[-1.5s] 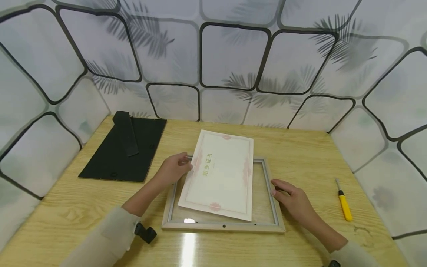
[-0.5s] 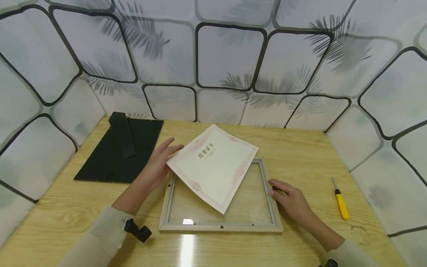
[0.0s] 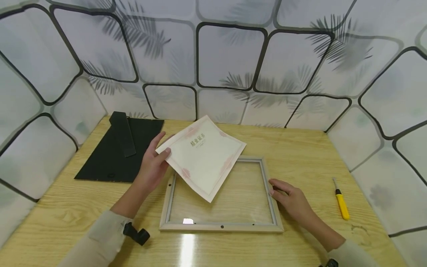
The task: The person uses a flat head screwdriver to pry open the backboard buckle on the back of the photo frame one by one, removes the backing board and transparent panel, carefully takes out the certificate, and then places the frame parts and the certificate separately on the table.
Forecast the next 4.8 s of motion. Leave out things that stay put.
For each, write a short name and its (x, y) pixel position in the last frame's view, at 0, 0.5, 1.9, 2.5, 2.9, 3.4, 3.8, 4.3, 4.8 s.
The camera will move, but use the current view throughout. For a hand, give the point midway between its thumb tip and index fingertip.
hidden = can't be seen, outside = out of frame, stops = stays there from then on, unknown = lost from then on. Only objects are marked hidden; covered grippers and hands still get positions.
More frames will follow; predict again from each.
white certificate with pink border: (204, 155) (215, 163) (217, 169) (218, 141) (217, 139) (214, 142) stops
light wooden photo frame: (221, 193) (221, 193) (220, 193) (219, 199) (219, 202) stops
transparent plastic panel: (221, 194) (221, 194) (221, 208) (219, 199) (219, 202) stops
left hand: (168, 140) (177, 138) (179, 151) (183, 128) (185, 128) (183, 129) (182, 129) (183, 133) (227, 180)
right hand: (269, 185) (269, 185) (268, 186) (268, 190) (268, 193) stops

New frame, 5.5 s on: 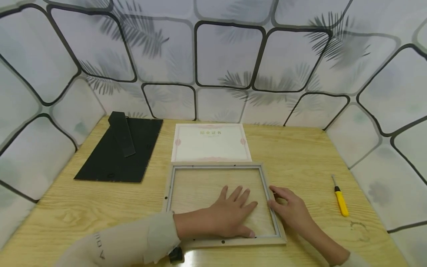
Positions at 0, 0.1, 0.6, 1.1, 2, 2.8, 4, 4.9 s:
right hand: (268, 192) (268, 192) (268, 197) (271, 216) (272, 228) (272, 222) (276, 207) (277, 205)

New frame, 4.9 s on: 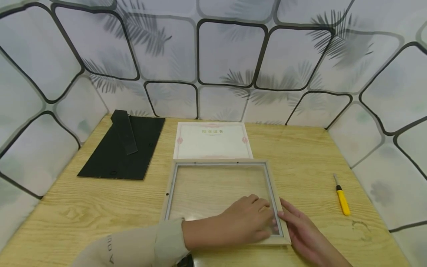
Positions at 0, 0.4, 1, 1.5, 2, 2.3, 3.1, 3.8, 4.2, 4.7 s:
left hand: (272, 223) (272, 223) (271, 224) (272, 224) (279, 227) (277, 229) (276, 228) (280, 223) (279, 219) (280, 216)

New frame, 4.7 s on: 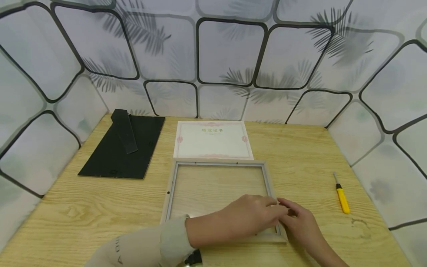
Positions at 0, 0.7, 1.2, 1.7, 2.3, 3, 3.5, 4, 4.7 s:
transparent plastic panel: (223, 193) (221, 186) (202, 160) (148, 145) (99, 162) (89, 173) hidden hidden (199, 126)
left hand: (280, 214) (272, 190) (234, 139) (145, 108) (46, 131) (35, 158) unknown

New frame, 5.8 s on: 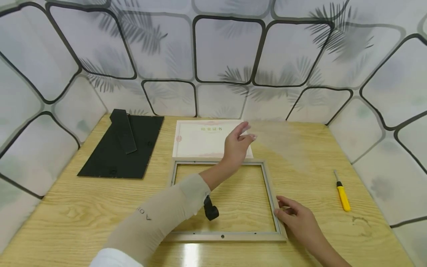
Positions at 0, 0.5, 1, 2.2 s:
transparent plastic panel: (280, 133) (294, 141) (301, 144) (303, 145)
left hand: (251, 128) (262, 137) (265, 138) (272, 148)

